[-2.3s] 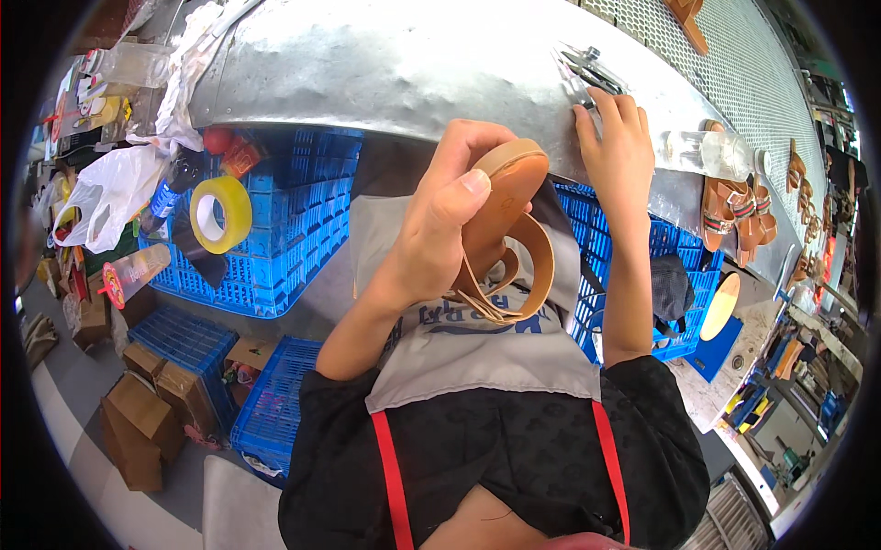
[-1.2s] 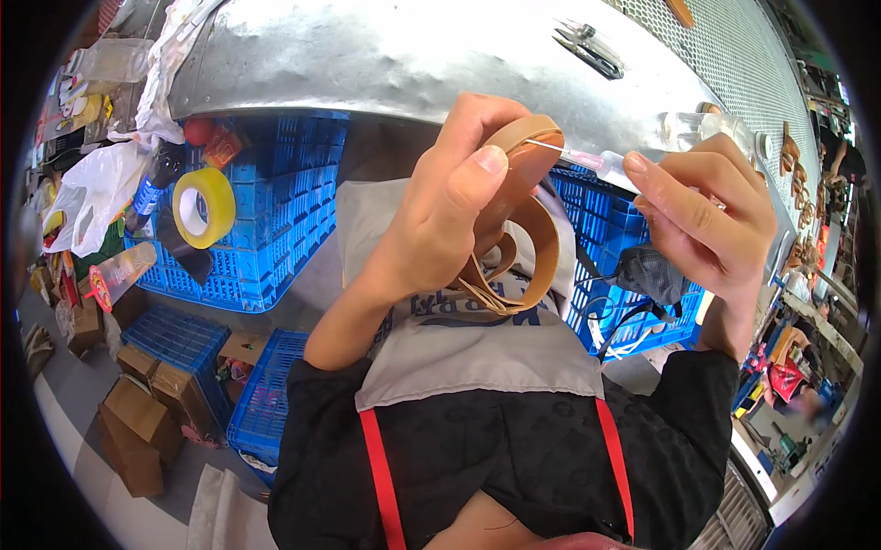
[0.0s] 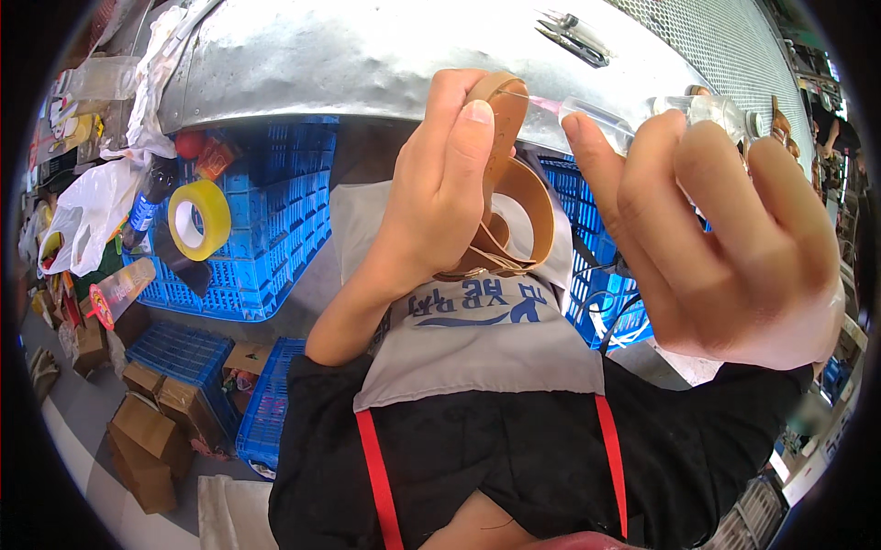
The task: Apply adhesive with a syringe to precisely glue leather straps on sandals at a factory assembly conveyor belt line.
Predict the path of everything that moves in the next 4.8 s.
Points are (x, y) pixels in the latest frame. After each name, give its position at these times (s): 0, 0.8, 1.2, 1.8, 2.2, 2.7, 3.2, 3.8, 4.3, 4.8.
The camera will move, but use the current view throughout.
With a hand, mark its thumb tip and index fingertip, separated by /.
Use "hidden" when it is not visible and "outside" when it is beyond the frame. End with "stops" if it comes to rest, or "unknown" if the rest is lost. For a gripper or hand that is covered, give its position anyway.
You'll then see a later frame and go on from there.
brown leather sandal: (504, 186) (501, 191) (501, 197) (489, 193) (485, 202) (488, 205) (489, 207) (481, 202) stops
clear syringe with pink needle hub: (606, 126) (633, 105) (645, 118) (635, 112) (638, 113) (638, 126) (644, 136) (640, 130) (632, 124) (633, 120)
left hand: (475, 102)/(496, 88) (476, 113)/(511, 100) (481, 118)/(524, 108) (479, 112)/(525, 102) (480, 121)/(531, 114) (487, 121)/(541, 123) (491, 123)/(543, 125) (473, 109)/(520, 110) stops
right hand: (665, 172)/(608, 137) (689, 163)/(605, 120) (705, 176)/(607, 123) (706, 178)/(616, 92) (704, 183)/(644, 122) (703, 199)/(646, 137) (703, 199)/(646, 145) (706, 205)/(638, 141) (689, 187)/(624, 137) (689, 188)/(623, 132)

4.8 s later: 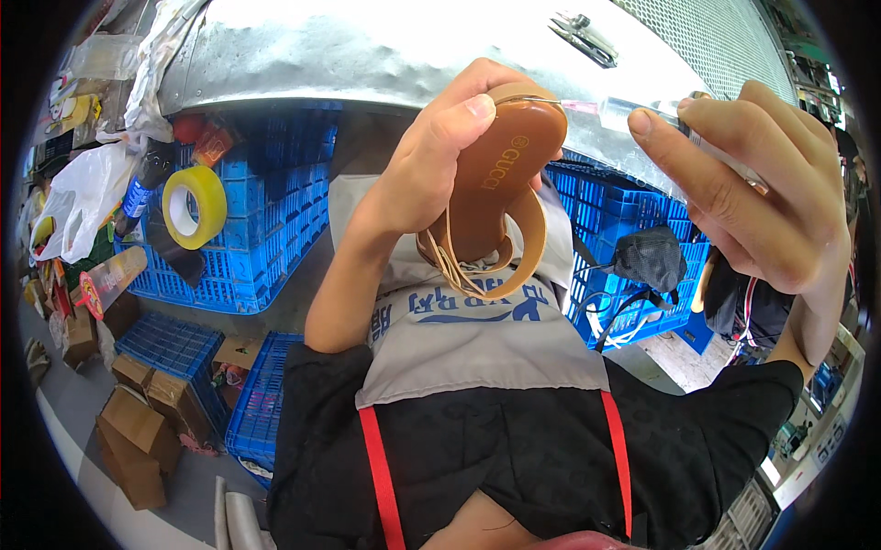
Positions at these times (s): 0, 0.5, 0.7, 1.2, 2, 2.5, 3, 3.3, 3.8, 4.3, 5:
left hand: (490, 101)/(541, 99) (487, 94)/(535, 98) (488, 95)/(536, 99) (491, 94)/(537, 95) (516, 104)/(560, 120) (508, 116)/(560, 116) (546, 165)/(561, 117) stops
right hand: (701, 188)/(647, 128) (697, 186)/(642, 123) (693, 181)/(637, 120) (699, 183)/(633, 112) (734, 160)/(659, 124) (716, 185)/(656, 121) (711, 196)/(648, 115) (710, 219)/(645, 115) (711, 208)/(646, 115) (714, 208)/(652, 117) (713, 218)/(649, 124)

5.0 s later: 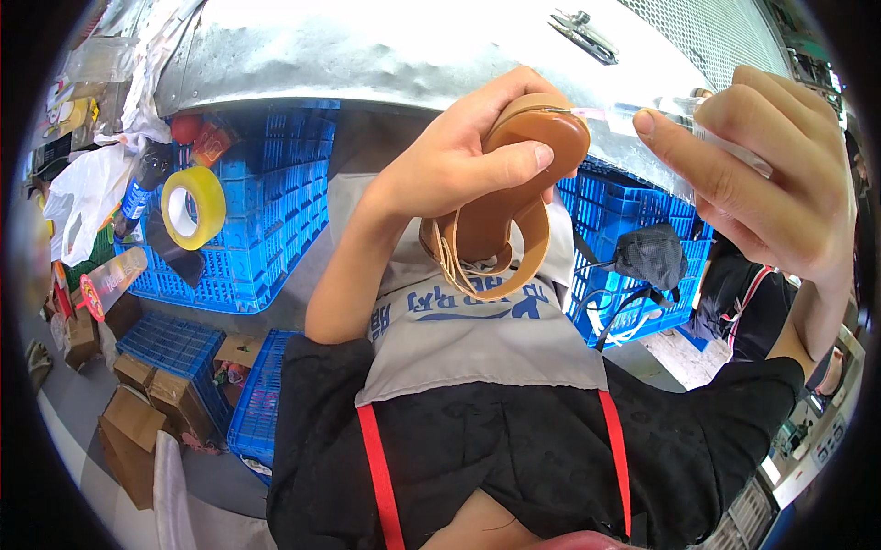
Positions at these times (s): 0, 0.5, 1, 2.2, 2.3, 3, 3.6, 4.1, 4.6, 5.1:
brown leather sandal: (498, 203) (478, 173) (457, 149) (434, 223) (442, 225) (470, 290) (538, 239) (548, 228) (544, 229) (539, 228)
clear syringe with pink needle hub: (661, 122) (704, 114) (600, 125) (578, 192) (580, 193) (573, 284) (611, 254) (644, 238) (650, 224) (647, 220)
left hand: (551, 161)/(566, 117) (494, 96)/(527, 79) (427, 55)/(488, 61) (452, 126)/(504, 113) (462, 131)/(512, 118) (523, 268)/(536, 226) (574, 226)/(601, 176) (586, 213)/(607, 161) (586, 216)/(602, 159) (577, 216)/(595, 157)
right hand: (717, 218)/(653, 124) (711, 152)/(712, 83) (597, 142)/(606, 105) (573, 208)/(592, 186) (573, 211)/(593, 188) (566, 318)/(588, 269) (605, 278)/(624, 233) (653, 267)/(657, 222) (684, 252)/(668, 218) (684, 254)/(666, 216)

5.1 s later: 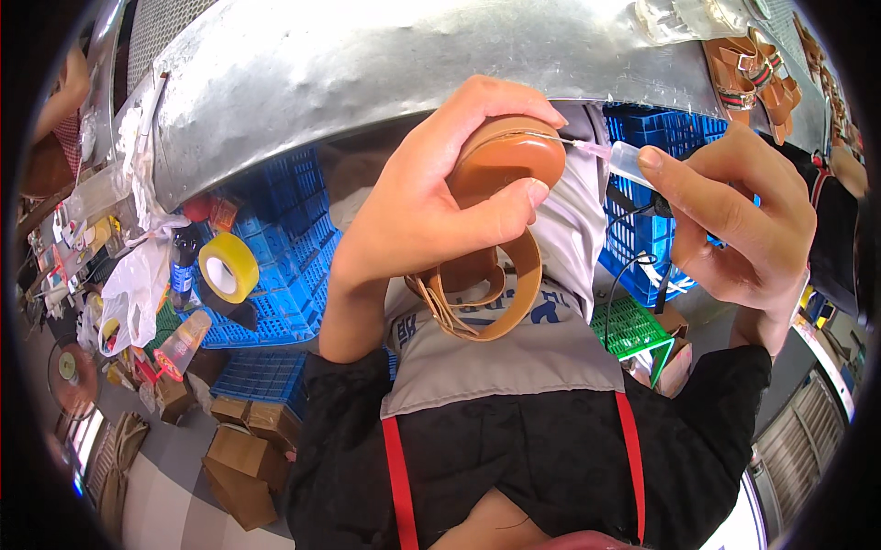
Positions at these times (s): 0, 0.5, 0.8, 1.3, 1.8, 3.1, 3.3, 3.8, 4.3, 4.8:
brown leather sandal: (489, 225) (495, 216) (507, 202) (473, 201) (464, 209) (485, 218) (480, 222) (498, 231) (499, 230) (493, 225)
clear syringe with pink needle hub: (644, 168) (647, 165) (664, 159) (643, 80) (612, 34) (624, 42) stops
left hand: (532, 197)/(540, 115) (538, 180)/(539, 103) (539, 157)/(531, 79) (445, 124)/(486, 88) (423, 133)/(477, 109) (456, 146)/(477, 101) (437, 154)/(456, 107) (446, 153)/(464, 107) (485, 167)/(489, 101) (475, 159)/(492, 103)
right hand: (704, 202)/(653, 164) (709, 220)/(653, 160) (716, 231)/(662, 159) (662, 113)/(649, 53) (609, 43)/(609, 18) (527, 162)/(483, 142) (506, 184)/(478, 143) (500, 167)/(483, 148) (547, 155)/(511, 152) (551, 152)/(509, 148)

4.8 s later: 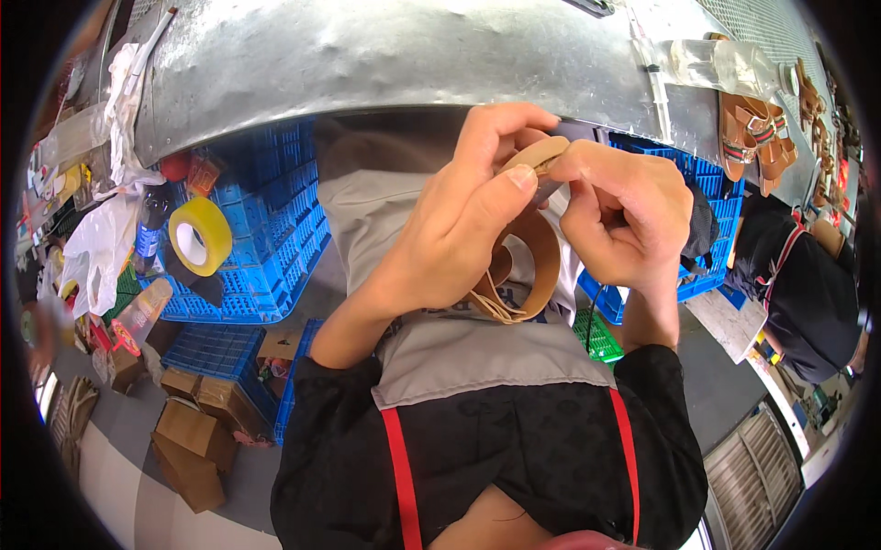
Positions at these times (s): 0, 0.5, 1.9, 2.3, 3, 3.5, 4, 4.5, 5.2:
brown leather sandal: (523, 236) (515, 223) (524, 283) (525, 271) (537, 245) (541, 235) (556, 241) (546, 246) (504, 254)
left hand: (524, 170)/(539, 114) (503, 162)/(534, 143) (538, 290)/(530, 248) (531, 282)/(523, 236) (543, 221)/(535, 186) (553, 198)/(541, 161) (579, 227)/(566, 178) (561, 226)/(559, 197) (545, 208)/(526, 180)
right hand: (585, 176)/(559, 166) (565, 149)/(566, 100) (569, 243)/(589, 233) (563, 226)/(572, 226) (574, 209)/(579, 176) (559, 213)/(566, 145) (666, 142)/(619, 96) (587, 213)/(582, 159) (558, 208)/(553, 143)

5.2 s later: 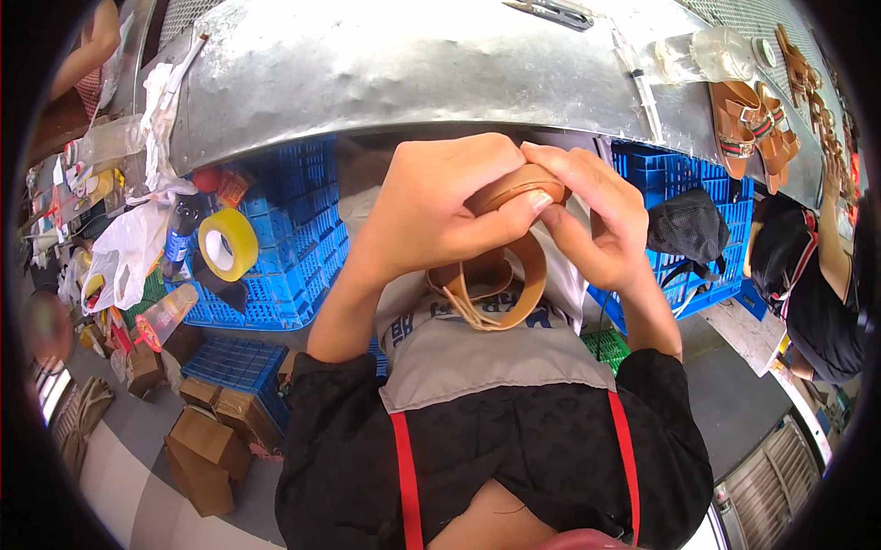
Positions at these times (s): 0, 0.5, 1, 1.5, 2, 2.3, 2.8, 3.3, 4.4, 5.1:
brown leather sandal: (496, 247) (489, 223) (497, 215) (503, 233) (520, 242) (507, 258) (468, 260) (472, 268) (517, 250) (785, 226)
left hand: (530, 204)/(513, 181) (498, 101)/(502, 143) (457, 102)/(462, 67) (458, 115)/(458, 69) (496, 73)/(572, 46) (551, 34)/(688, 133) (328, 1)/(652, 136) (472, 21)/(662, 161) (455, 48)/(480, 80) (415, 44)/(442, 63)
right hand: (547, 206)/(528, 143) (530, 184)/(513, 124) (545, 175)/(529, 120) (562, 205)/(549, 146) (592, 218)/(574, 155) (546, 215)/(526, 161) (474, 224)/(451, 181) (493, 211)/(453, 157) (533, 306)/(549, 223) (776, 251)/(781, 243)

